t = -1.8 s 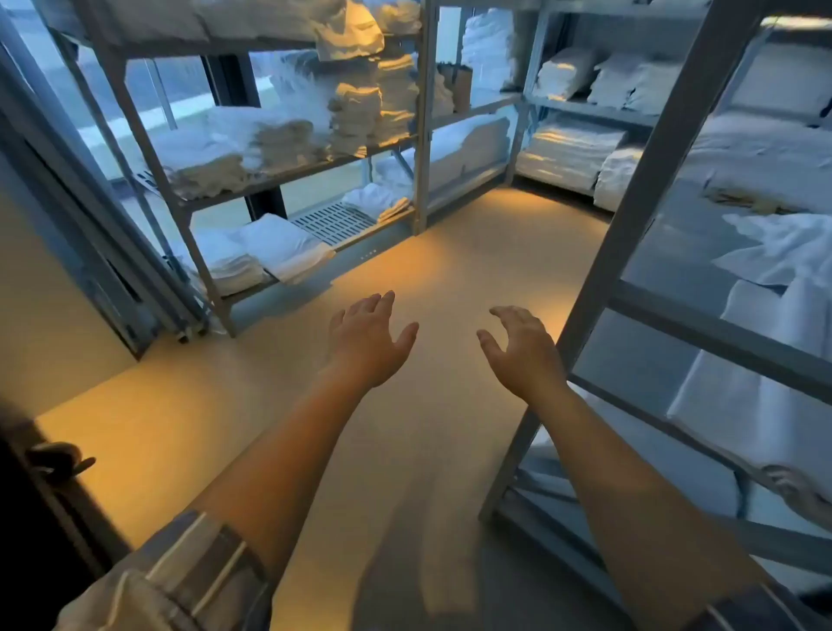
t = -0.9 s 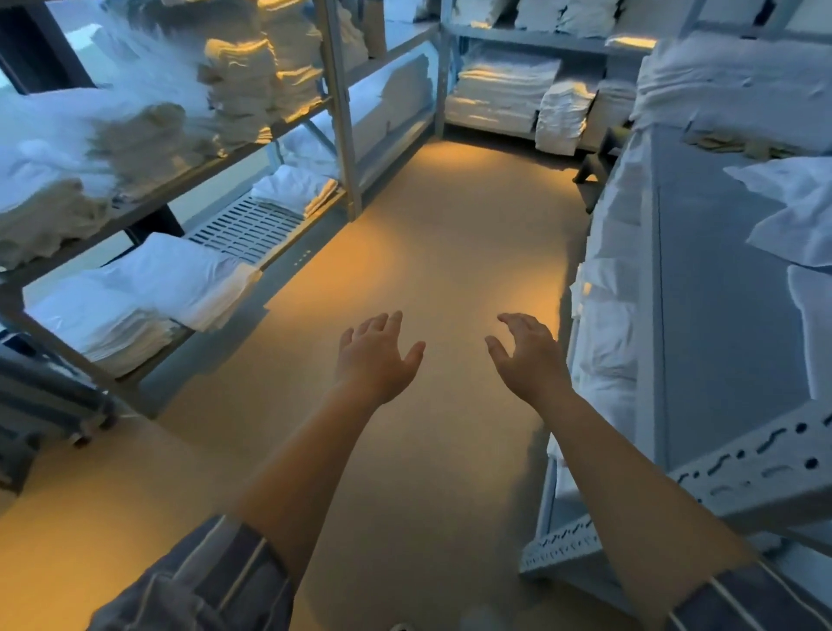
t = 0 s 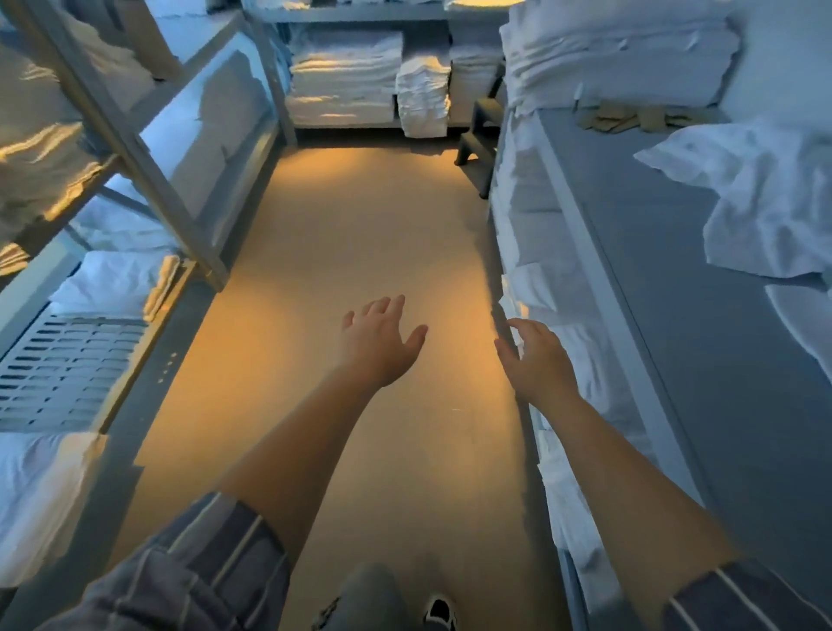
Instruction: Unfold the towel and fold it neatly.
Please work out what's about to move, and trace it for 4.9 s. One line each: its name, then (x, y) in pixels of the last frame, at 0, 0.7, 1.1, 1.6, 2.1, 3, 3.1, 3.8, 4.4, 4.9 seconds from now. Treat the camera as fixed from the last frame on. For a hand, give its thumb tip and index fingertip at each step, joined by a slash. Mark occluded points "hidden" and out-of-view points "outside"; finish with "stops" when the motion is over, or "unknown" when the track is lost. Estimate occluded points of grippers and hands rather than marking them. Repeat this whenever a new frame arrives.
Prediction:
white towel: (774, 215) (774, 215) (774, 215) (774, 215) (774, 215) (763, 206) (759, 206) (706, 201) (721, 214) (763, 167)
crumpled white towel: (715, 156) (715, 156) (715, 156) (715, 156) (715, 156) (700, 156) (699, 157) (650, 167) (659, 202) (659, 202)
left hand: (422, 322)/(399, 291) (500, 168)/(502, 151) (577, 163)/(588, 149) (638, 146)/(654, 134) (666, 144)/(687, 135) (664, 190)/(685, 176) (658, 191)/(679, 178) (608, 181)/(618, 177) (689, 197)/(726, 165) (739, 153)/(775, 116)
right hand: (498, 339)/(507, 322) (539, 198)/(557, 198) (599, 200)/(619, 209) (654, 188)/(674, 196) (670, 178)/(691, 188) (686, 215)/(723, 219) (683, 215)/(719, 221) (620, 226)/(654, 231) (705, 221)/(751, 226) (790, 131)/(801, 118)

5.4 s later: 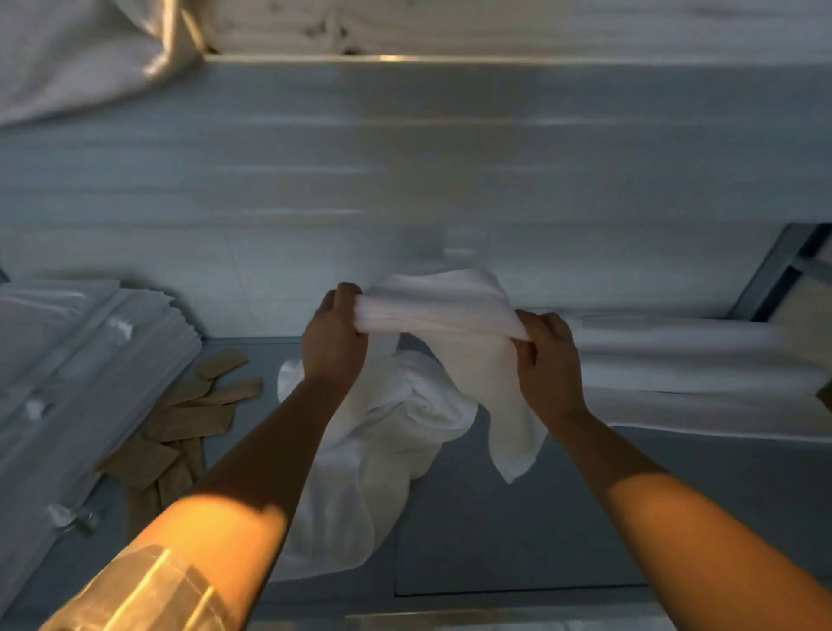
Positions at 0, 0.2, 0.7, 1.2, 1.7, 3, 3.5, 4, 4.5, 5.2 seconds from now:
white towel: (449, 332) (493, 343) (653, 390) (650, 526) (673, 544) (639, 520) (608, 521) (622, 543) outside outside
left hand: (352, 320)/(355, 302) (388, 325)/(393, 304) (589, 388)/(604, 358) (624, 551)/(588, 509) (580, 534)/(560, 492) (538, 416)/(506, 418) (376, 427)/(388, 420) (282, 413)/(289, 413) unknown
right hand: (527, 338)/(515, 316) (584, 350)/(569, 328) (754, 407)/(742, 379) (704, 506)/(683, 481) (597, 519)/(592, 494) (759, 393)/(787, 404) (772, 381)/(777, 396) outside outside unknown

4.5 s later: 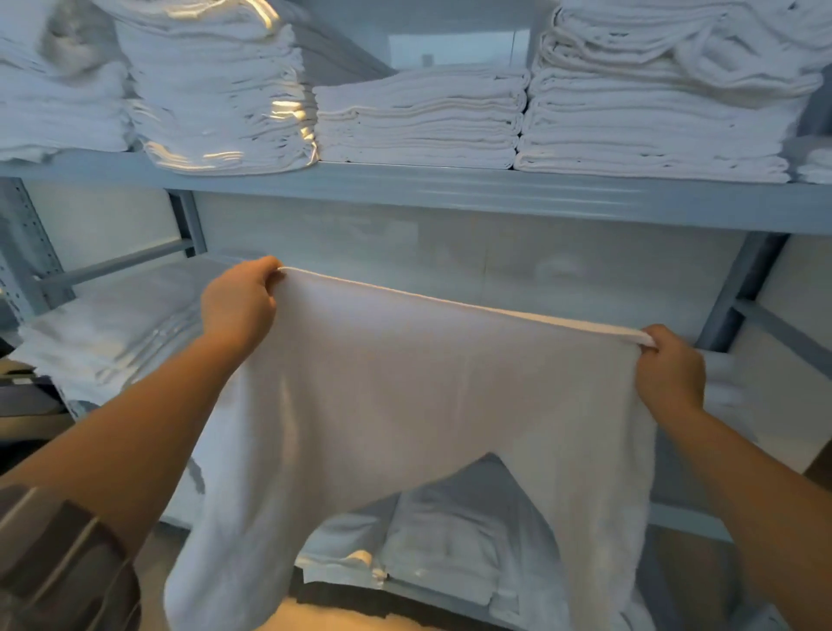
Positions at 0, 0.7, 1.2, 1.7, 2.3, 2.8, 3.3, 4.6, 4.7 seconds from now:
white towel: (435, 397) (435, 520) (423, 498) (422, 483) (414, 475) (400, 431) (410, 485) (397, 471) (396, 470)
left hand: (260, 285)/(276, 277) (435, 364)/(430, 372) (360, 362)/(361, 371) (376, 324)/(391, 319) (419, 342)/(418, 347) (372, 330)/(378, 331) (400, 351)/(392, 353) (396, 317)/(406, 314) (388, 321)/(398, 320)
right hand: (653, 351)/(636, 350) (429, 392)/(437, 379) (482, 368)/(501, 390) (496, 366)/(487, 361) (458, 382)/(466, 378) (485, 367)/(475, 357) (436, 363)/(438, 373) (425, 378)/(429, 358) (425, 378)/(426, 355)

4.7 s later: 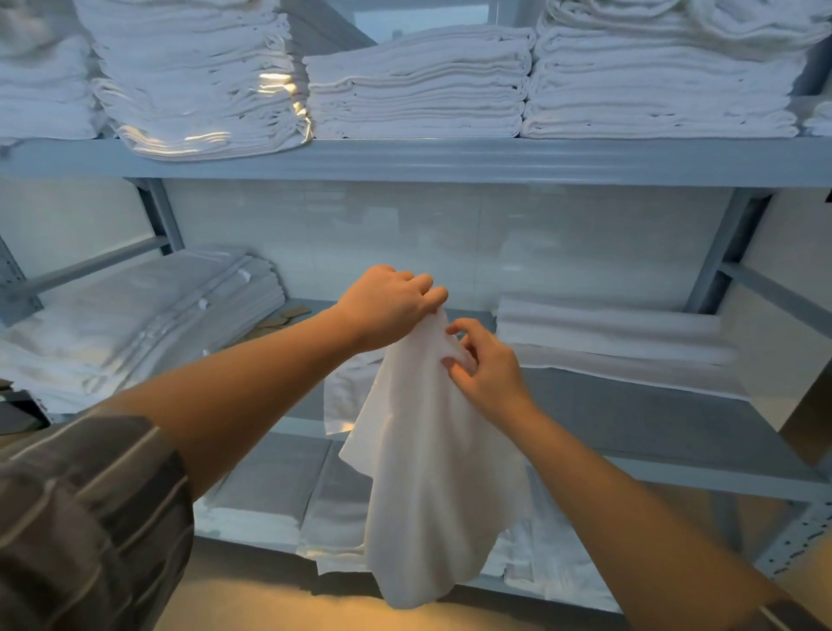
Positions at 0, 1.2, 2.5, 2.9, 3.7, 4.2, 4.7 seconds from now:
white towel: (429, 453) (358, 387) (330, 405) (351, 416) (400, 426) (468, 436) (539, 386)
left hand: (407, 302)/(417, 301) (284, 212)/(285, 215) (169, 268)/(181, 261) (163, 281)/(170, 284) (255, 323)/(270, 313) (352, 344)/(353, 346) (434, 321)/(438, 321)
right hand: (448, 359)/(448, 334) (473, 460)/(484, 470) (497, 391)/(505, 399) (520, 323)/(528, 329) (584, 395)/(588, 392) (660, 378)/(664, 385) (681, 350)/(682, 339)

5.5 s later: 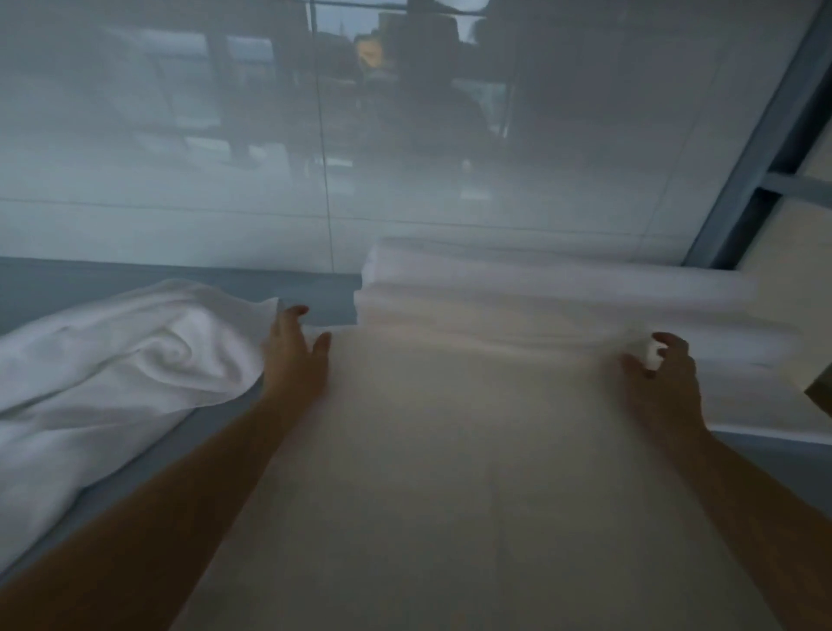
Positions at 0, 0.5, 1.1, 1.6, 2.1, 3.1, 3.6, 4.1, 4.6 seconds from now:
white towel: (478, 475) (473, 473) (464, 527) (463, 528) (480, 522) (472, 516) (466, 518) (468, 534) (474, 547)
left hand: (322, 338)/(308, 316) (396, 378)/(376, 345) (329, 482)/(327, 428) (448, 576)/(434, 491) (399, 533)/(397, 460) outside/(370, 526) outside/(321, 551) outside/(306, 609) outside
right hand: (626, 357)/(649, 340) (552, 391)/(562, 363) (624, 512)/(633, 462) (470, 561)/(474, 491) (617, 548)/(611, 486) (617, 630)/(600, 541) outside/(519, 625) outside outside

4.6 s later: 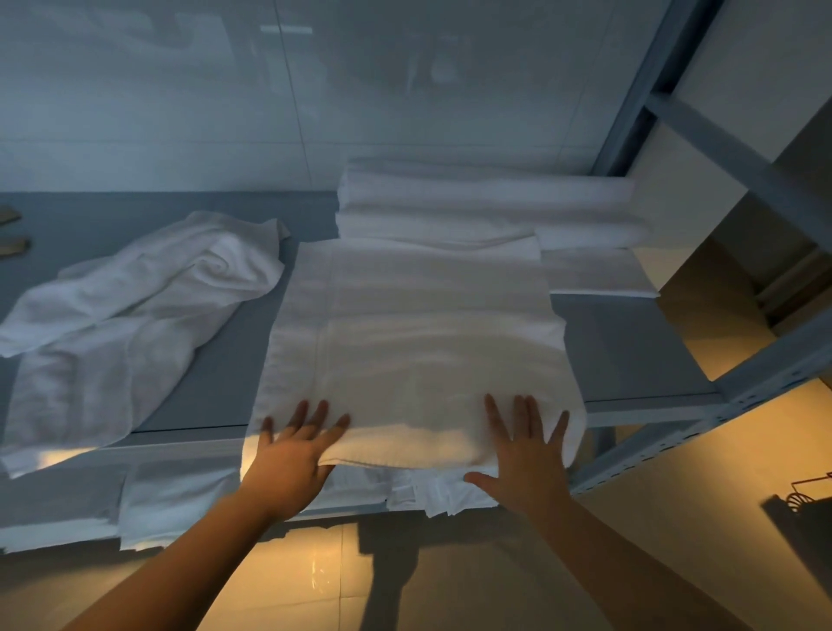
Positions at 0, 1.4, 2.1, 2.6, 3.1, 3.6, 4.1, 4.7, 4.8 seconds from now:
white towel: (419, 354) (453, 365) (431, 467) (419, 410) (425, 395) (417, 393) (422, 390) (414, 397) (409, 397)
left hand: (340, 452)/(343, 407) (282, 466)/(320, 437) (238, 502)/(241, 502) (259, 353)/(249, 356) (291, 345)/(293, 342) (309, 336)/(304, 336) (307, 326)/(301, 325) (395, 328)/(389, 323) (396, 328)/(389, 325)
right hand: (463, 489)/(492, 411) (677, 451)/(646, 426) (696, 532)/(682, 488) (618, 354)/(609, 351) (530, 326)/(537, 317) (375, 343)/(389, 331) (344, 326)/(360, 318) (466, 326)/(477, 325) (471, 330)/(482, 327)

